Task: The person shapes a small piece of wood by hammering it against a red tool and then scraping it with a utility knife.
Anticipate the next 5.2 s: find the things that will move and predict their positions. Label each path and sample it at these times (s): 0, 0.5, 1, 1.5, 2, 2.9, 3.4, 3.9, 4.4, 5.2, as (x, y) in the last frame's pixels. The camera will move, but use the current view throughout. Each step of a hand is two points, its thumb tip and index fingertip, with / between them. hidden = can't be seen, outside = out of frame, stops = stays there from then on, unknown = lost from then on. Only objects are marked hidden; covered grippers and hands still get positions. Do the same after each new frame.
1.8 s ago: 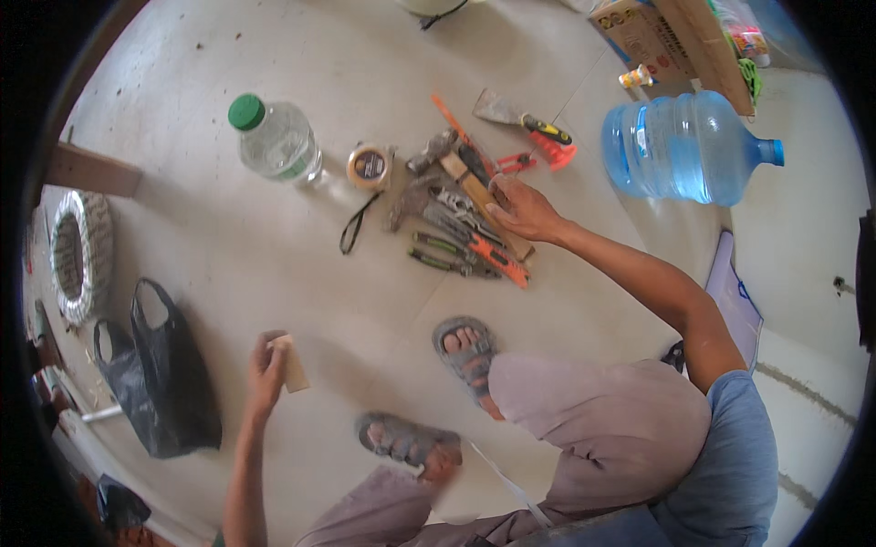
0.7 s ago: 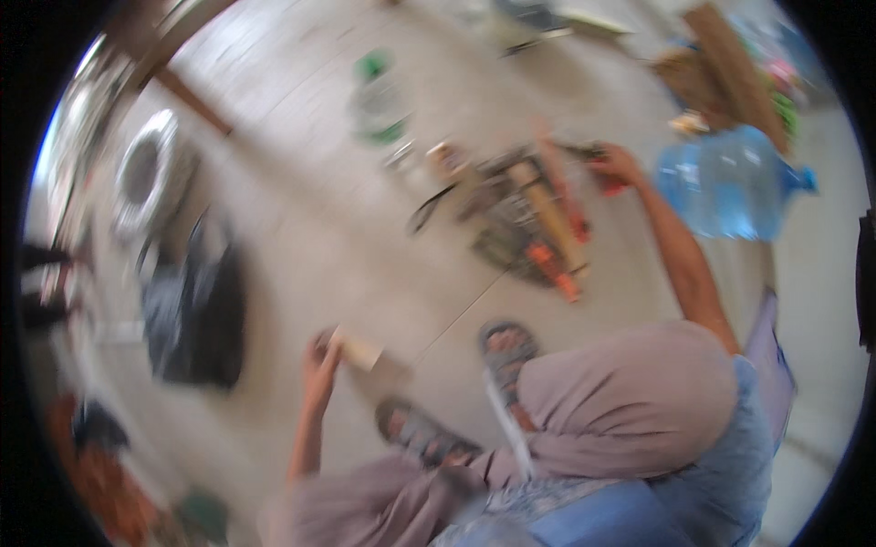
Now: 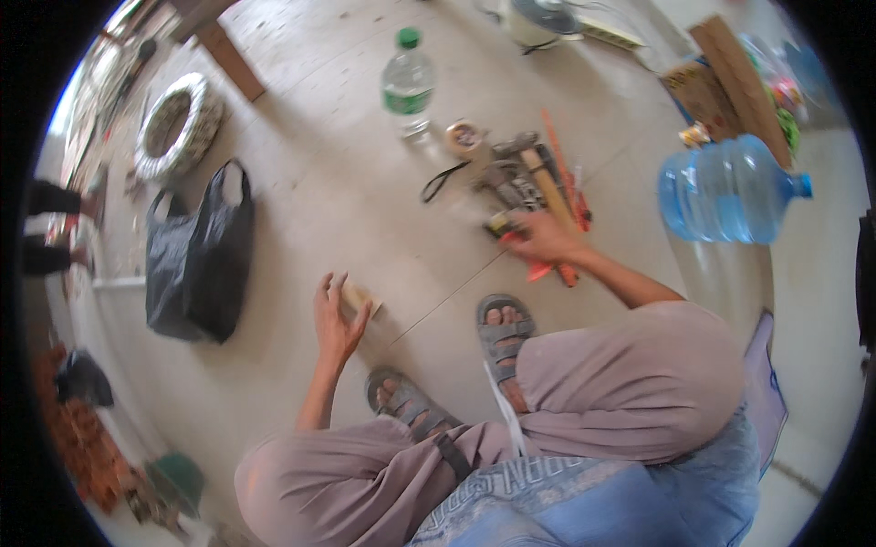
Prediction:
putty knife with black and yellow handle: (493, 222) (428, 259) (438, 257) (438, 257) (438, 257) (438, 257) (438, 257) (438, 257) (438, 257) (426, 259)
chisel with red handle and guard: (527, 257) (504, 259) (483, 261) stops
left hand: (361, 301)/(343, 278) (375, 321)/(354, 289) (349, 304)/(333, 277) (354, 313)/(342, 289) (359, 319)/(350, 297) (378, 327)/(374, 307) (389, 320)/(378, 288) (353, 305)/(346, 272) (355, 310)/(353, 291) (445, 268)/(456, 244)
right hand: (508, 241)/(505, 221) (456, 270)/(454, 252) (581, 167)/(585, 161) (566, 169)/(572, 156) (570, 161)/(572, 148) (547, 173)/(549, 153) (554, 176)/(556, 163) (572, 169)/(570, 164) (537, 192)/(550, 177) (527, 191)/(530, 182)

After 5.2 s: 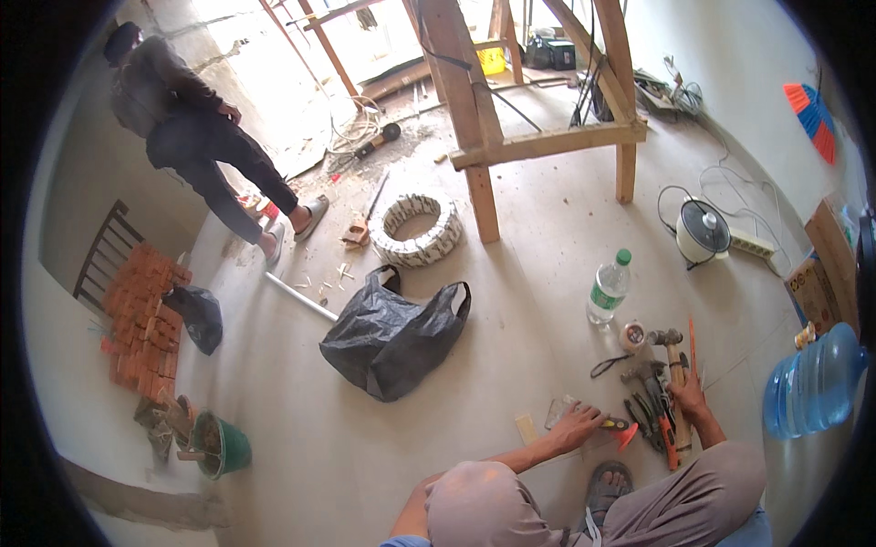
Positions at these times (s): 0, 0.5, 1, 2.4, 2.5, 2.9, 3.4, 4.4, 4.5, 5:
putty knife with black and yellow handle: (580, 417) (495, 361) (510, 437) (473, 411) stops
chisel with red handle and guard: (620, 433) (620, 433) (620, 433) (603, 409) (600, 409) (528, 402) (476, 418) (523, 395) stops
ball-peen hammer with wooden handle: (676, 372) (669, 364) (642, 412) (629, 401) (628, 400) (649, 386) (638, 424) (616, 431) (615, 433) (620, 424)
left hand: (589, 429)/(604, 414) (502, 365)/(494, 354) (519, 442)/(513, 430) (617, 438)/(630, 427) (614, 437)/(629, 426) (536, 411)/(535, 403) (495, 410)/(494, 410) (532, 404)/(530, 388) stops
right hand: (668, 384)/(672, 378) (661, 382)/(669, 363) (635, 433)/(635, 410) (618, 422)/(620, 404) (620, 424)/(621, 407) (629, 414)/(633, 387) (634, 446)/(633, 417) (618, 453)/(620, 426) (617, 452)/(620, 432) (615, 441)/(623, 422)

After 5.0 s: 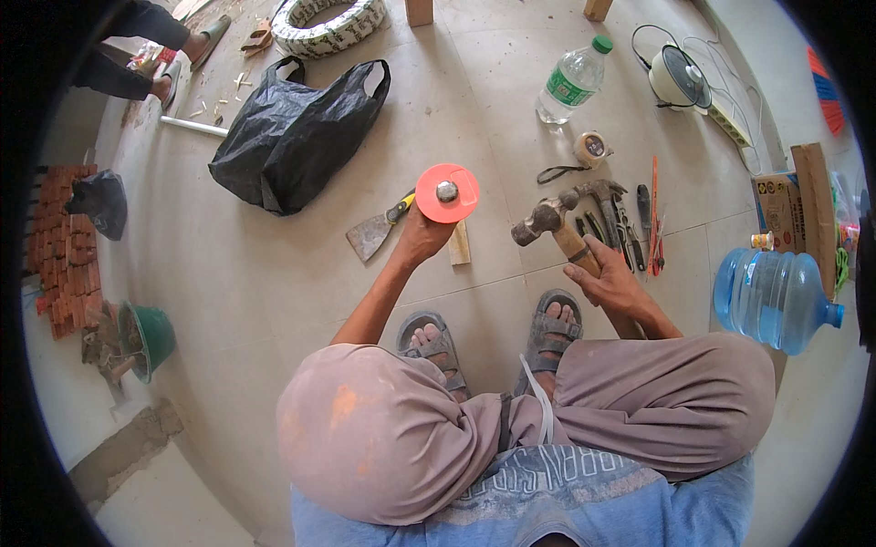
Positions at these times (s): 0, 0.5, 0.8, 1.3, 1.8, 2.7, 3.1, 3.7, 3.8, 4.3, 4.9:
chisel with red handle and guard: (446, 194) (447, 195) (451, 198) (451, 199) (454, 204) (458, 212) (456, 216) (462, 225) (462, 209) (460, 250) (439, 238)
ball-peen hammer with wooden handle: (575, 246) (582, 199) (582, 188) (563, 196) (617, 175) (524, 191) (507, 208) (533, 219) (510, 217) (519, 252) (498, 268)
left hand: (460, 207)/(455, 185) (462, 210)/(456, 185) (462, 208)/(459, 184) (461, 209)/(459, 185) (458, 214)/(457, 193) (461, 217)/(460, 195) (461, 214)/(461, 195) (463, 217)/(462, 196) (465, 217)/(464, 195) (452, 246)/(454, 234) (433, 241)/(434, 230)
right hand: (569, 268)/(576, 246) (575, 225)/(583, 211) (570, 219)/(578, 191) (560, 226)/(570, 204) (572, 219)/(593, 172) (539, 225)/(553, 198) (526, 238)/(540, 215) (536, 246)/(550, 219) (530, 244)/(544, 218) (527, 275)/(534, 259) (507, 289)/(516, 275)

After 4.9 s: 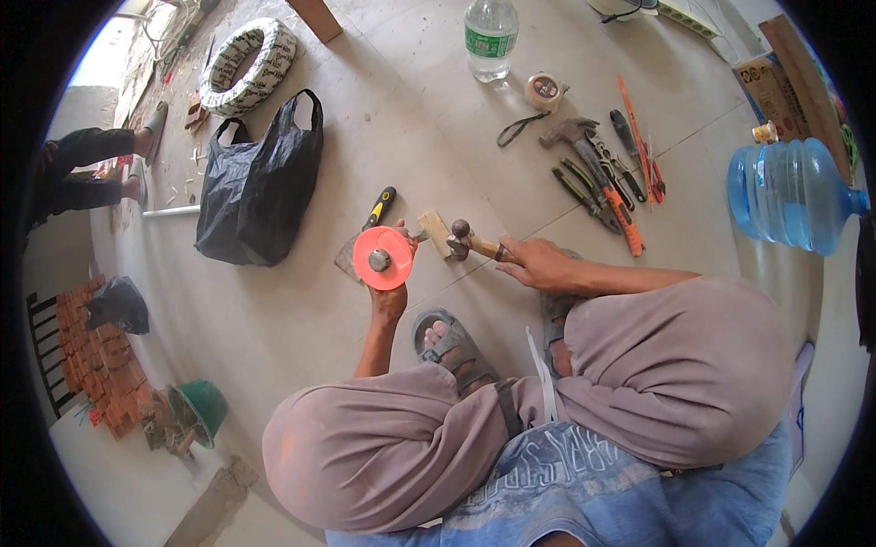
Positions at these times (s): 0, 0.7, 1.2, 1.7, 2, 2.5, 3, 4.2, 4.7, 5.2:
chisel with red handle and guard: (383, 257) (390, 251) (396, 244) (411, 229) (383, 262) (407, 273) (403, 290) (403, 275) stops
ball-peen hammer with wooden handle: (486, 248) (493, 243) (469, 161) (445, 239) (442, 214) (442, 211) stops
left hand: (405, 247)/(402, 236) (412, 241)/(409, 227) (415, 241)/(412, 225) (423, 231)/(419, 214) (403, 251)/(397, 233) (433, 265)/(431, 251) (428, 274)/(427, 269) (425, 262)/(430, 256) stops
right hand: (501, 266)/(507, 248) (508, 263)/(512, 242) (451, 234)/(466, 177) (472, 260)/(475, 220) (477, 236)/(478, 206) (466, 223)/(464, 205) stops

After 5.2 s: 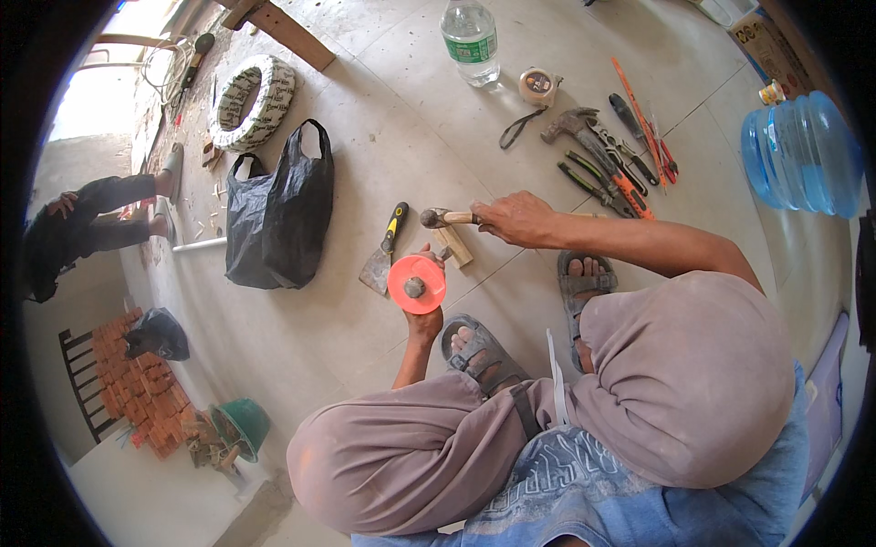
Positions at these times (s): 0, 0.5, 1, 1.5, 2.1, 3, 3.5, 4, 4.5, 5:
chisel with red handle and guard: (418, 283) (417, 282) (419, 286) (419, 284) (415, 277) (418, 286) (466, 337) (439, 315) (429, 309) (432, 298)
ball-peen hammer with wooden handle: (460, 217) (459, 217) (375, 265) (395, 284) (423, 267) (456, 229) (454, 229) (452, 230) (450, 228) (460, 226)
left hand: (438, 268)/(442, 264) (438, 266)/(441, 262) (437, 261)/(430, 247) (437, 261)/(427, 245) (434, 261)/(427, 244) (444, 274)/(438, 260) (481, 321)/(479, 316) (465, 309)/(458, 294) (450, 294)/(450, 289) (451, 290)/(451, 278)
right hand: (484, 229)/(482, 212) (483, 230)/(482, 213) (434, 279)/(424, 236) (446, 290)/(437, 255) (472, 275)/(469, 244) (481, 238)/(479, 223) (478, 238)/(475, 224) stops

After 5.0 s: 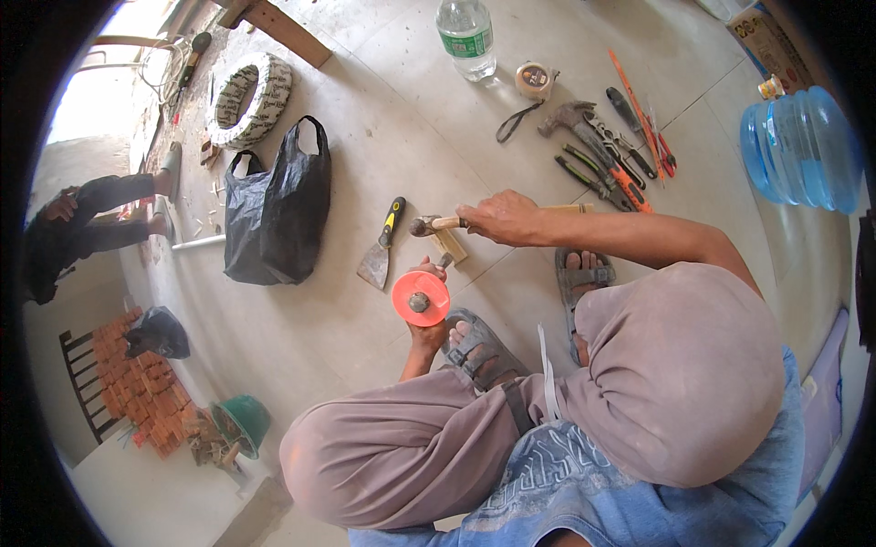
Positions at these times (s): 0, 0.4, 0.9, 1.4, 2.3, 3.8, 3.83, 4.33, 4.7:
small wooden block: (450, 245) (450, 245) (450, 245) (450, 245) (450, 245) (393, 237) (399, 236) (512, 212) (491, 197)
chisel with red handle and guard: (420, 297) (422, 285) (416, 289) (415, 298) (410, 283) (335, 297) (338, 294) (344, 282) (437, 256)
ball-peen hammer with wooden handle: (448, 223) (282, 283) (357, 381) (353, 369) (416, 324) (518, 182) (517, 180) (503, 172) (503, 172)
left hand: (439, 288)/(439, 276) (444, 291)/(437, 266) (438, 285)/(420, 258) (432, 278)/(417, 254) (429, 279)/(418, 256) (318, 297)/(323, 292) (319, 297)/(324, 292) (346, 278)/(355, 268) (456, 263)/(453, 248)
right hand: (470, 231)/(463, 214) (427, 246)/(427, 217) (444, 304)/(428, 279) (447, 305)/(445, 263) (462, 296)/(465, 264) (536, 198)/(549, 182) (527, 191)/(543, 178) (522, 207)/(522, 229) (492, 209)/(489, 207)

